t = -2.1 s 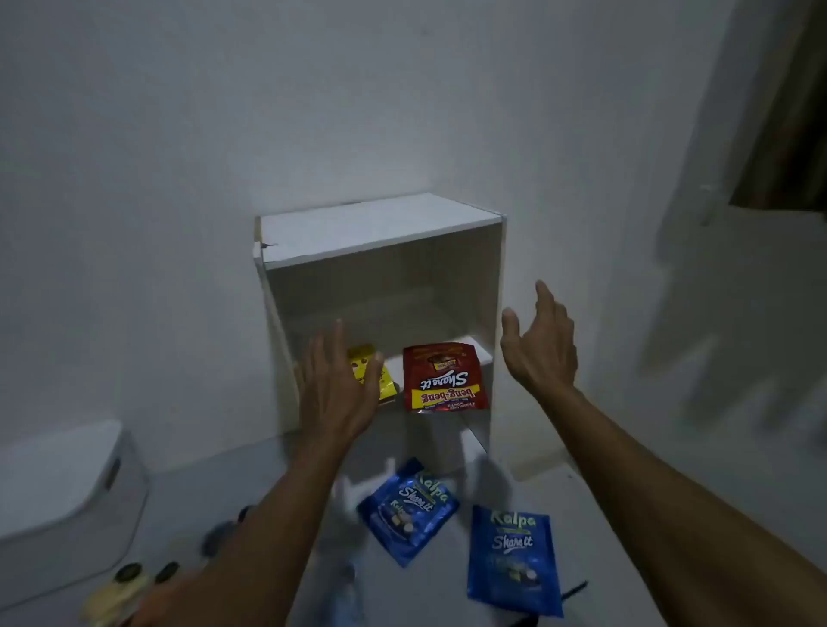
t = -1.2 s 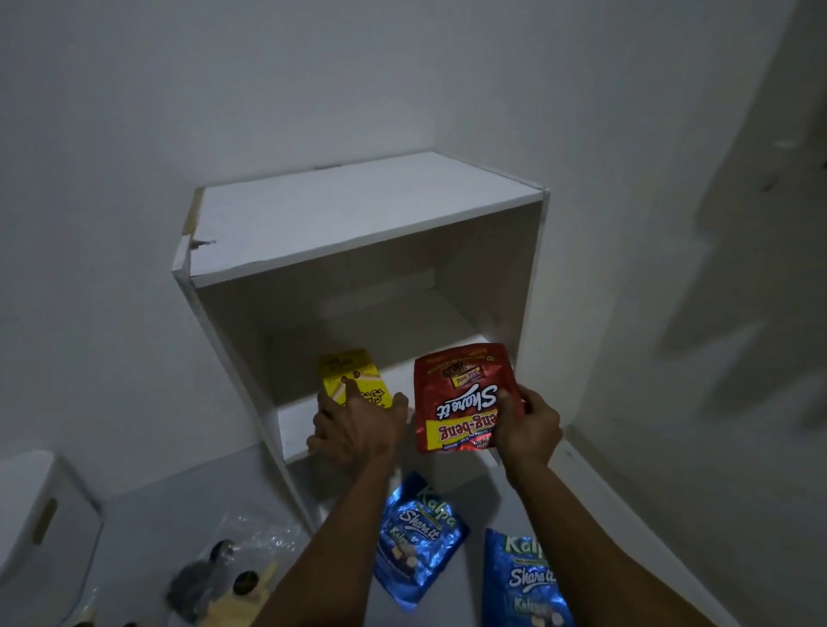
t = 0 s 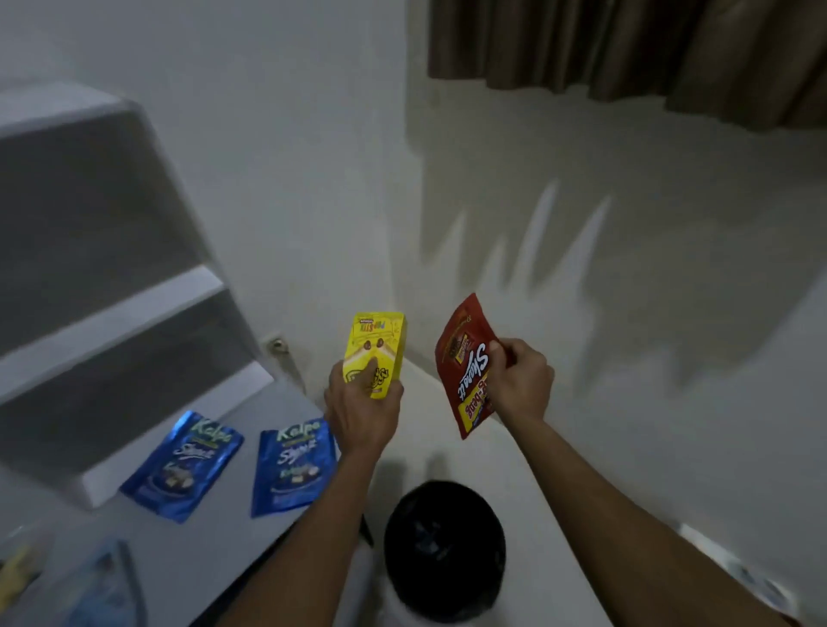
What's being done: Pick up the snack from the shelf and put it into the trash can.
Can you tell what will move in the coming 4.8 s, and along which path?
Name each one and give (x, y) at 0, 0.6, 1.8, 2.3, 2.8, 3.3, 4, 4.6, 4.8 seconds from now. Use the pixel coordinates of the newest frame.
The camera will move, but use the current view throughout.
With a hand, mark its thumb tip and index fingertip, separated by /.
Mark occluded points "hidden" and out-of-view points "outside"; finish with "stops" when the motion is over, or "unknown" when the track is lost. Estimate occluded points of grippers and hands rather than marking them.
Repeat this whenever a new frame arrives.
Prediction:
yellow snack box: (373, 354) (414, 504) (420, 558) stops
red Beng-Beng snack pouch: (468, 365) (470, 535) (457, 568) stops
blue Kalpa snack pouch: (184, 465) (184, 465) (184, 465) (184, 465) (195, 475) (220, 463) (393, 490) (437, 501) (438, 518)
blue Kalpa snack pouch: (293, 465) (293, 465) (293, 465) (293, 465) (294, 460) (311, 444) (490, 476) (455, 506) (458, 521)
left hand: (397, 385)/(378, 363) (433, 507)/(421, 504) (318, 480)/(294, 467) (189, 449)/(174, 449) (187, 427)/(173, 425) (199, 420)/(195, 419) (391, 470)/(391, 472) (426, 481)/(410, 472) (421, 475)/(403, 468)
right hand: (498, 341)/(492, 344) (485, 498)/(480, 499) (395, 442)/(407, 428) (312, 425)/(335, 417) (307, 424)/(326, 421) (338, 409)/(346, 417) (501, 472)/(503, 497) (466, 487)/(487, 486) (471, 481)/(491, 478)

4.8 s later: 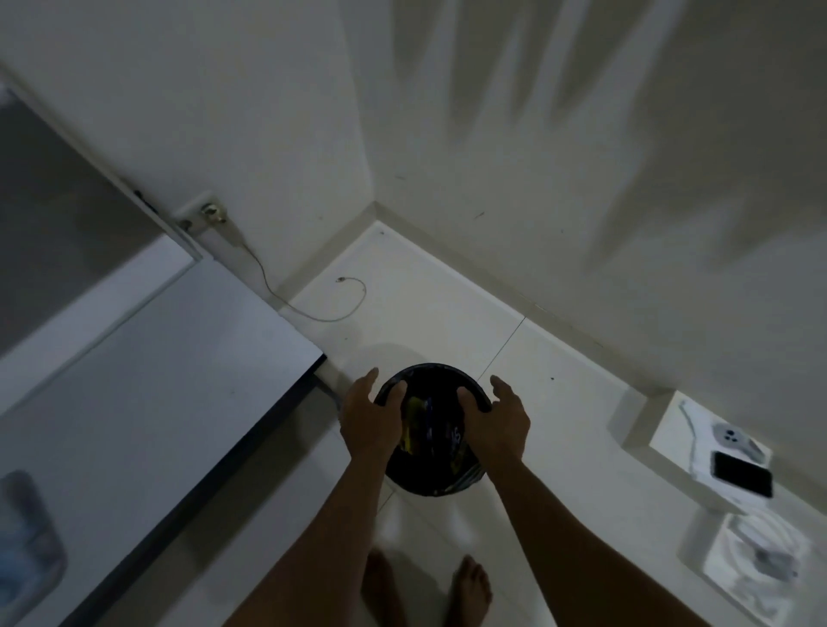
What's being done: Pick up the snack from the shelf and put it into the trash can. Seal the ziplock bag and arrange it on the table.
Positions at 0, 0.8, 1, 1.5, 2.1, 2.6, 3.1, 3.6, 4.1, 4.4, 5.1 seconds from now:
left hand: (400, 381)/(377, 370) outside outside outside outside outside outside outside unknown
right hand: (465, 387)/(491, 379) outside outside outside outside outside outside outside unknown

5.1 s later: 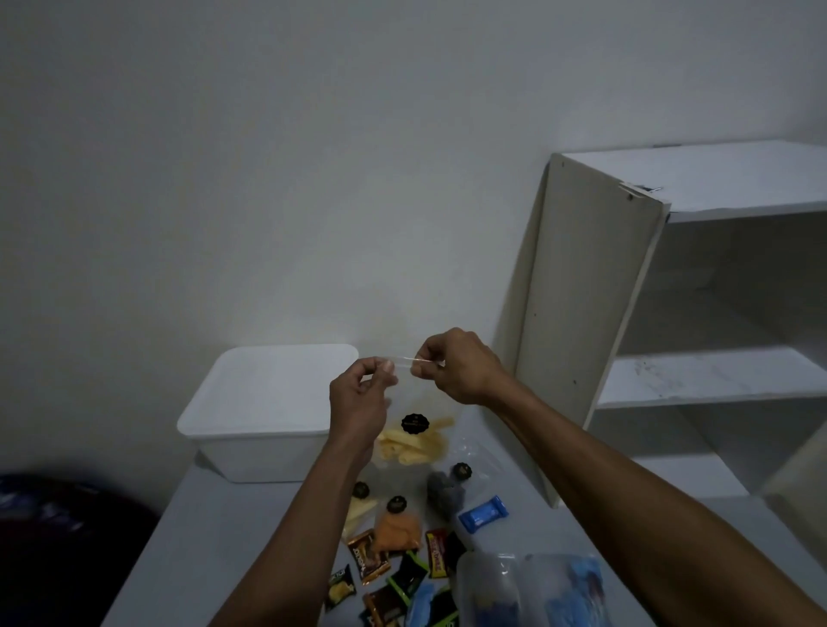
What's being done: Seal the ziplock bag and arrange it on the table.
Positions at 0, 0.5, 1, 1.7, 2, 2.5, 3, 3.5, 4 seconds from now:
ziplock bag of yellow sticks: (413, 419) (407, 415) (401, 407) (399, 407) (409, 414) (419, 398) (403, 403) (392, 422) (407, 411)
left hand: (389, 362)/(393, 364) (376, 356)/(380, 357) (370, 348)/(375, 353) (365, 348)/(370, 352) (390, 352)/(394, 354) (398, 360)/(404, 365) (398, 372)/(402, 379) (363, 363)/(353, 355) (378, 368)/(381, 366)
right hand: (411, 368)/(418, 371) (416, 364)/(422, 368) (427, 356)/(433, 361) (430, 359)/(440, 363) (419, 356)/(428, 369) (415, 365)/(419, 379) (415, 374)/(415, 388) (422, 379)/(424, 383) (455, 375)/(455, 376)

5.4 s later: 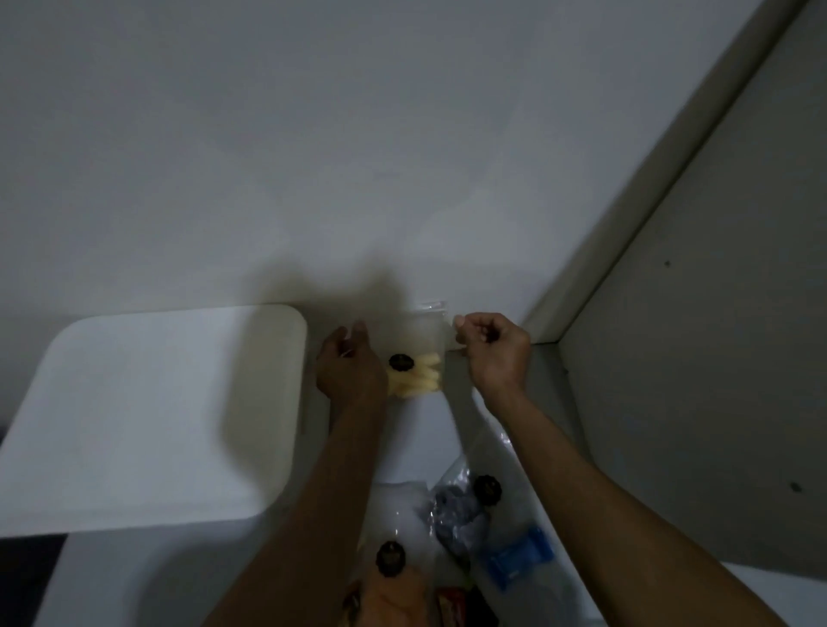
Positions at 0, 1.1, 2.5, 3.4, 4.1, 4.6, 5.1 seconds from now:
ziplock bag of dark snacks: (476, 498) (485, 494) outside outside outside outside outside
left hand: (353, 324)/(343, 329) (481, 430)/(484, 441) outside outside outside outside outside
right hand: (459, 321)/(464, 326) (531, 458)/(537, 442) outside outside outside outside outside

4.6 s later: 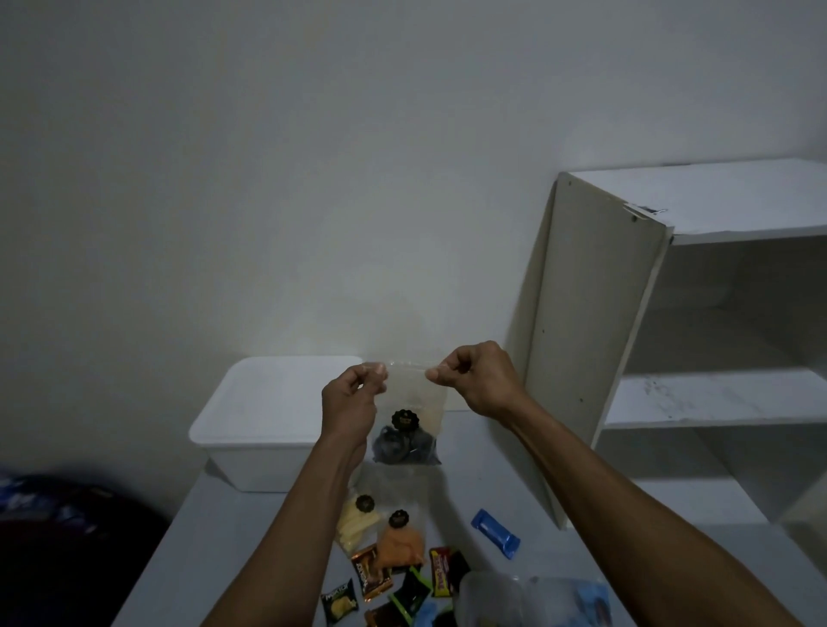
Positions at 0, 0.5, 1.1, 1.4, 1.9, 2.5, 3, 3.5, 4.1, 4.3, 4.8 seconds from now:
ziplock bag of dark snacks: (406, 419) (412, 417) (413, 427) (424, 429) (410, 431) (392, 451) (398, 455) (404, 465) (428, 422) (421, 411) (417, 410)
left hand: (381, 365)/(384, 371) (394, 365)/(402, 372) (408, 364)/(396, 367) (406, 373)/(411, 386) (403, 394)/(408, 405) (391, 396)/(386, 408) (393, 418)/(391, 425) (389, 405)/(391, 400) (405, 385)/(407, 383) (400, 381)/(399, 378) (395, 381)/(391, 385)
right hand: (429, 372)/(444, 380) (420, 369)/(428, 379) (424, 372)/(435, 393) (420, 386)/(422, 399) (420, 394)/(418, 408) (393, 418)/(407, 418) (410, 429)/(410, 446) (431, 429)/(428, 442) (457, 387)/(456, 392) (445, 383)/(445, 389) (435, 376)/(436, 381)

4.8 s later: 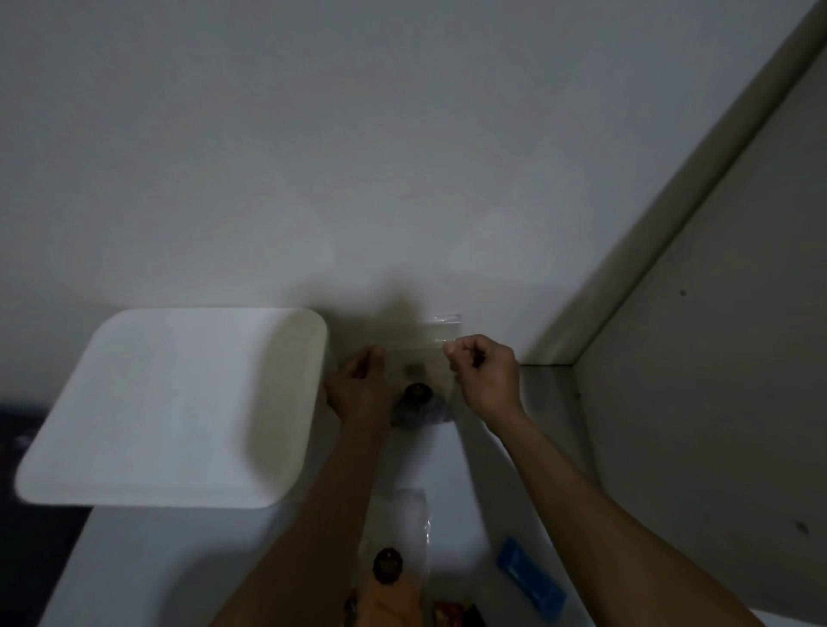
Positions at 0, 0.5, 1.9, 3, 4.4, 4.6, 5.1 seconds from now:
ziplock bag of orange snacks: (389, 570) (389, 570) outside outside outside outside outside
left hand: (379, 353)/(374, 353) (394, 384)/(376, 379) (339, 578)/(349, 584) outside outside outside outside
right hand: (448, 345)/(449, 353) (463, 396)/(475, 386) (433, 578)/(429, 585) outside outside outside outside

